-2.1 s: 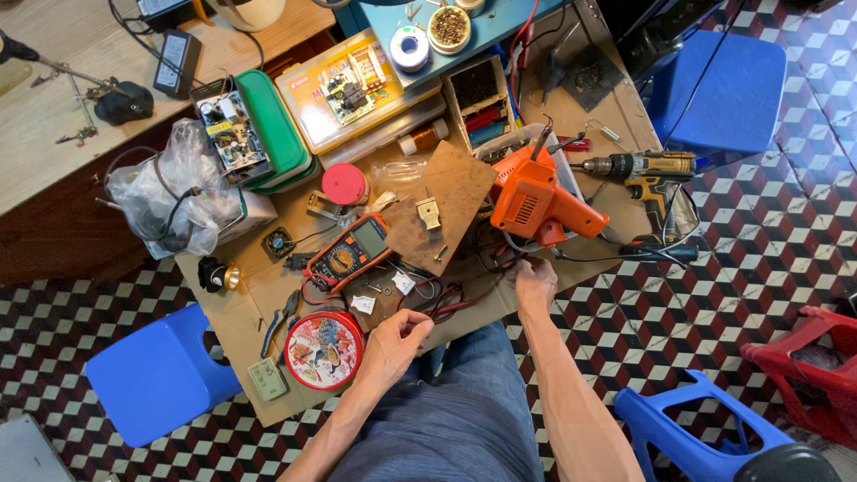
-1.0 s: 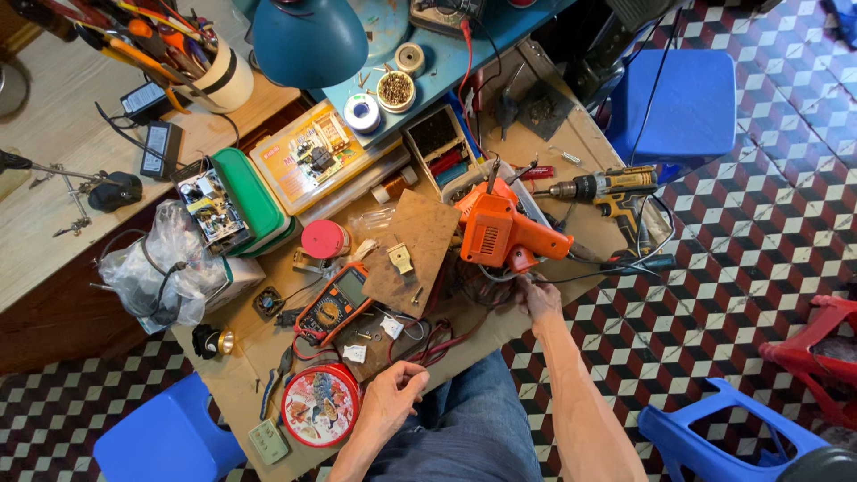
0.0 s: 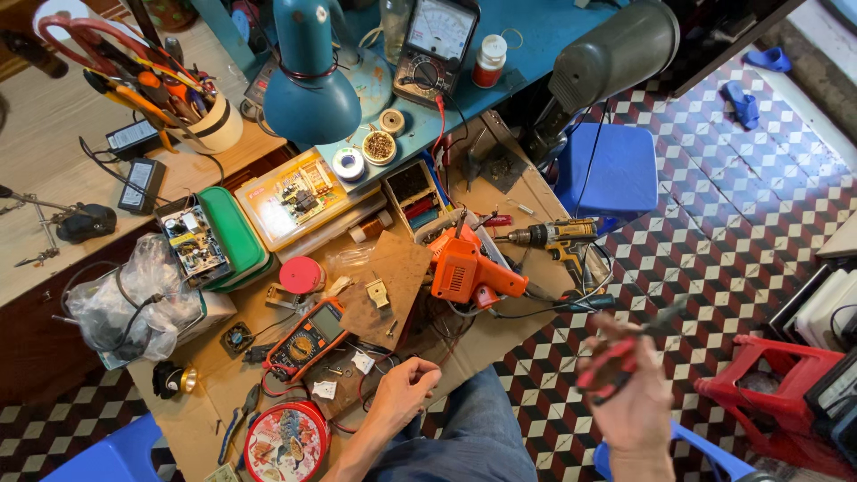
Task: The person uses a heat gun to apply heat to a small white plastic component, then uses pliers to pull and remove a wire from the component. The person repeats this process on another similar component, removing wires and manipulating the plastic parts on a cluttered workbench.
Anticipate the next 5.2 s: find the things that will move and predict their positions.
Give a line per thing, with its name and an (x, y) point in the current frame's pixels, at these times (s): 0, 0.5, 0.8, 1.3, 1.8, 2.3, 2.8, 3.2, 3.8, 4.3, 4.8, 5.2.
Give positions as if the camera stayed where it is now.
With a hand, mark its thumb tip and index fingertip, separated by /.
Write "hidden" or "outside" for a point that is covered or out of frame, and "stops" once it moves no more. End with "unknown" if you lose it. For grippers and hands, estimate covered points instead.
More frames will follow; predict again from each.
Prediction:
red-handled pliers: (627, 356) (561, 225) (514, 246) (494, 246) (486, 232) (485, 231) (474, 236) (481, 229) (468, 240) (480, 235) (468, 239) (500, 250)
orange soldering gun: (463, 272) (463, 272) (463, 272) (465, 280) (462, 278) (464, 278) (461, 283) (461, 281) (453, 286) (460, 278) (453, 295) (461, 278)
left hand: (436, 374)/(436, 374) (463, 300)/(459, 295) (460, 303)/(458, 310) (460, 294)/(442, 300) (460, 293)/(443, 301) (462, 293)/(444, 303) (465, 295)/(444, 307) (465, 294)/(447, 302) stops
right hand: (633, 345)/(617, 341) (555, 232)/(556, 247) (509, 236)/(502, 254) (484, 228)/(485, 255) (480, 218)/(474, 233) (481, 217)/(475, 231) (470, 213)/(463, 227) (476, 210)/(469, 216) (467, 223)/(450, 234) (479, 222)/(471, 235) (472, 226)/(450, 239) (494, 238)/(475, 257)

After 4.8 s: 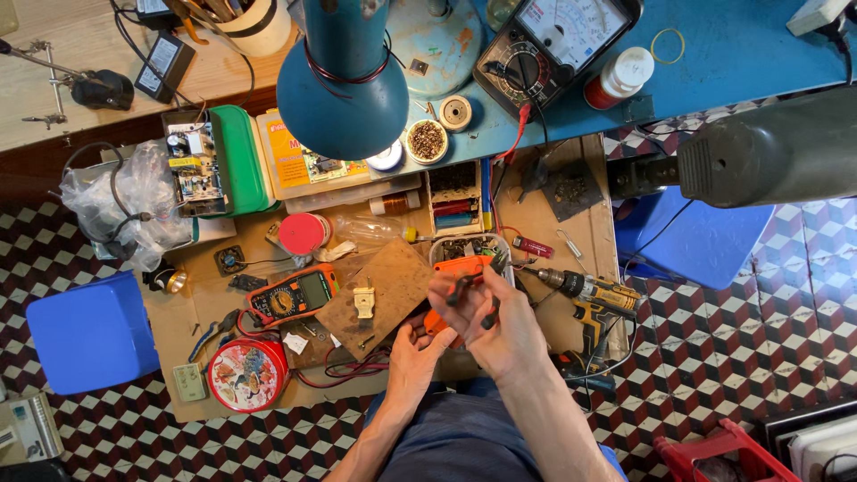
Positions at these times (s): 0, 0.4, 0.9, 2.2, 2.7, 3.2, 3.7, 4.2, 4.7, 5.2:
red-handled pliers: (482, 287) (510, 323) (553, 302) (648, 365) (652, 382) (644, 381) (647, 386) (642, 377) (645, 377) (721, 398)
orange soldering gun: (442, 321) (458, 309) (465, 313) (540, 367) (551, 378) (546, 376) (545, 380) (541, 376) (543, 376) (573, 320)
left hand: (449, 332)/(432, 315) (450, 328)/(432, 313) (463, 348)/(425, 303) (556, 401)/(547, 346) (565, 408)/(562, 354) (558, 408)/(561, 353) (553, 412)/(561, 358) (556, 410)/(553, 353) (552, 409)/(556, 352) (595, 358)/(555, 292)
right hand: (494, 273)/(463, 276) (509, 308)/(480, 314) (546, 311)/(536, 310) (647, 395)/(655, 363) (647, 406)/(657, 369) (642, 403)/(658, 370) (634, 405)/(647, 373) (634, 399)/(646, 371) (635, 398)/(649, 372) (700, 404)/(679, 406)

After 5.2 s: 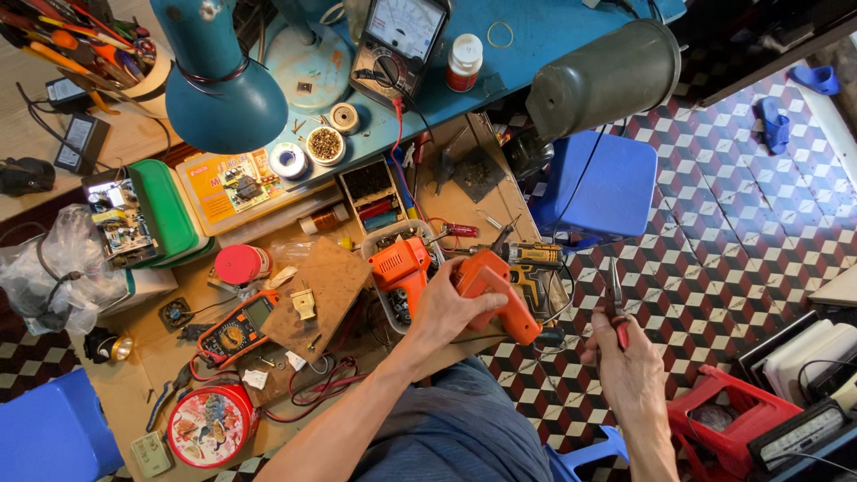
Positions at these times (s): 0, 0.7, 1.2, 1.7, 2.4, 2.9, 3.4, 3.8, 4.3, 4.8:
red-handled pliers: (617, 308) (596, 322) (504, 270) (519, 273) (503, 282) (510, 277) (510, 270) (509, 271) (520, 280) (514, 279)
orange soldering gun: (487, 283) (519, 262) (494, 276) stops
orange soldering gun: (400, 262) (400, 262) (420, 263) (433, 253) (455, 305) (428, 314) (434, 319) (436, 323) (434, 330) (431, 335)
left hand: (502, 302)/(467, 264) (521, 262)/(498, 235) (420, 270)/(406, 241) (427, 274)/(408, 236) (460, 308)/(449, 292) (452, 334)/(404, 292) (455, 342)/(410, 294) (457, 348)/(412, 297) (455, 354)/(412, 301) (450, 357)/(410, 306)
right hand: (600, 317)/(594, 329) (575, 327)/(573, 332) (497, 280)/(492, 292) (514, 283)/(505, 287) (498, 297)/(489, 297) (514, 298)/(522, 267) (531, 293)/(529, 251) (528, 296)/(527, 260) (519, 298)/(528, 298) (515, 298)/(518, 279)

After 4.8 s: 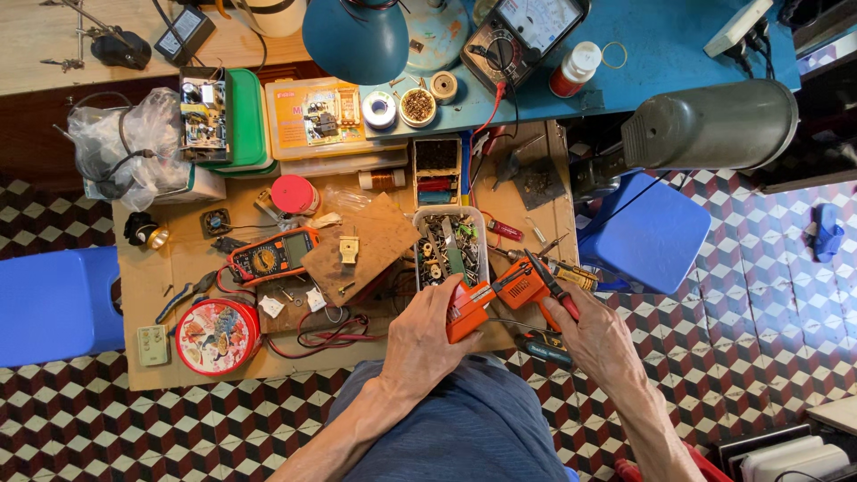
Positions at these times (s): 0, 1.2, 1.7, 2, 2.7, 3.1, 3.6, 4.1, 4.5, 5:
red-handled pliers: (554, 287) (555, 280) (554, 280) (555, 277) (512, 209) (503, 211) stops
orange soldering gun: (466, 309) (462, 304) (464, 305) (464, 308) (447, 303) (454, 289) (476, 274) (459, 270) (467, 255) (467, 255)
small white plastic switch body: (349, 249) (349, 249) (349, 249) (349, 249) (349, 249) (349, 249) (349, 260) (361, 252) (374, 267) (383, 268)
left hand: (476, 337)/(457, 275) (474, 331)/(453, 271) (476, 333)/(454, 271) (484, 336)/(453, 276) (462, 311)/(429, 283) (468, 292)/(437, 279) (360, 269)/(333, 251) (363, 264)/(350, 247) (359, 285)/(368, 258) (362, 285)/(370, 259)
right hand: (550, 304)/(554, 289) (546, 296)/(560, 278) (549, 297)/(563, 282) (546, 293)/(549, 281) (498, 210)/(510, 210) (509, 321)/(512, 276) (489, 296)/(505, 276) (470, 298)/(489, 273) (386, 287)/(390, 252) (391, 279)/(388, 253)

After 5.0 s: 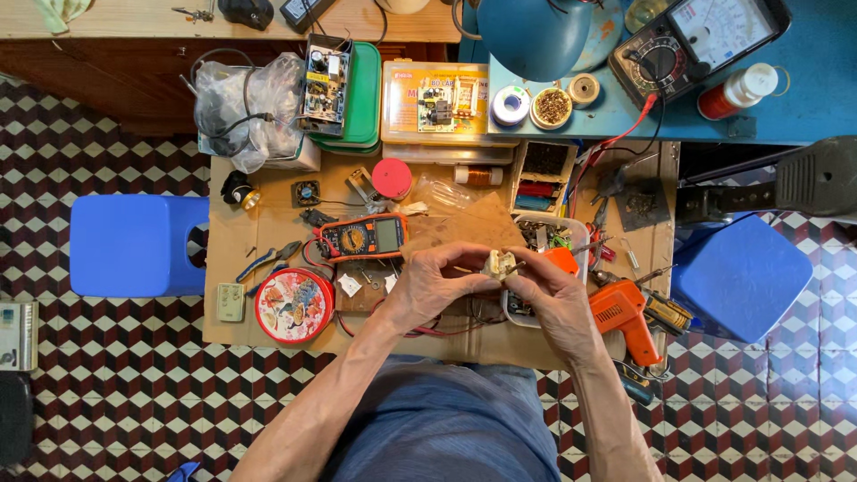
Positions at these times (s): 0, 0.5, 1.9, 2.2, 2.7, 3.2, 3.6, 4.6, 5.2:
small white plastic switch body: (499, 264) (471, 248) (482, 233) (484, 230) (482, 228) (480, 227) (482, 224) (470, 224) (503, 168)
small white plastic switch cover: hidden (491, 256) (472, 249) stops
left hand: (488, 280)/(494, 254) (469, 256)/(469, 234) (480, 234)/(480, 231) (479, 231)/(480, 229) (480, 229)/(480, 227) (476, 225)/(482, 224) (481, 226)/(482, 218) (456, 226)/(468, 219) (485, 174)/(493, 163)
right hand: (514, 279)/(508, 249) (511, 254)/(505, 239) (503, 235)/(500, 231) (505, 233)/(503, 225) (497, 235)/(499, 229) (503, 226)/(498, 236) (499, 231)/(506, 246) (510, 306)/(505, 310) (510, 191)/(516, 174)

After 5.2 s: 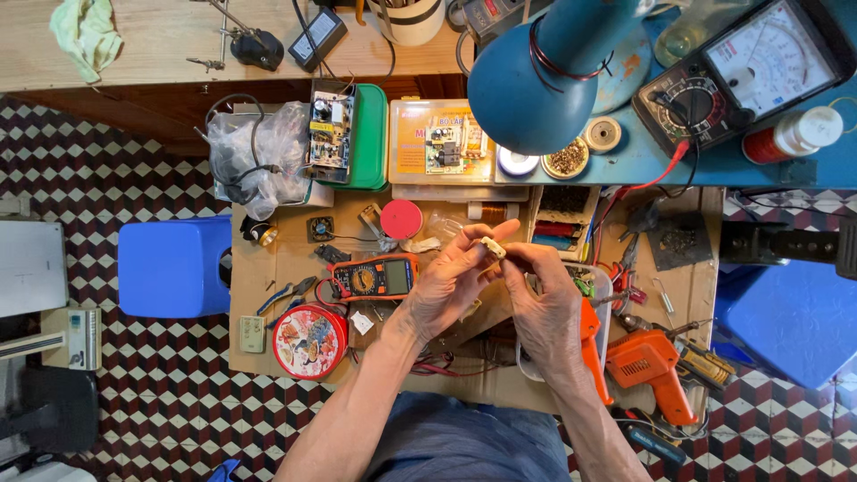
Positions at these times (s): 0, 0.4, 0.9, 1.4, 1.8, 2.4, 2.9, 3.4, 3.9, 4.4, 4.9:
small white plastic switch body: (493, 248) (504, 223) (504, 214) (503, 220) (501, 232) (504, 242) (501, 249) (504, 258) (504, 269) (439, 281) (459, 291)
small white plastic switch cover: (470, 309) (470, 309) (470, 309) (470, 309) (470, 309) (470, 309) (470, 309) (475, 309) (480, 309) (485, 309) (495, 304)
left hand: (478, 247)/(488, 232) (490, 224)/(499, 214) (491, 215)/(499, 209) (491, 220)/(502, 211) (492, 241)/(508, 248) (493, 250)/(515, 260) (496, 260)/(506, 258) (501, 270)/(509, 268) (498, 291)/(487, 268) (429, 279)/(445, 271) (453, 295)/(463, 282)
right hand: (505, 265)/(511, 247) (515, 240)/(519, 222) (514, 232)/(518, 213) (515, 236)/(517, 220) (519, 237)/(512, 233) (520, 242)/(515, 239) (517, 249)/(510, 246) (528, 257)/(521, 263) (512, 279)/(505, 271) (475, 313)/(505, 303) (485, 309)/(489, 299)

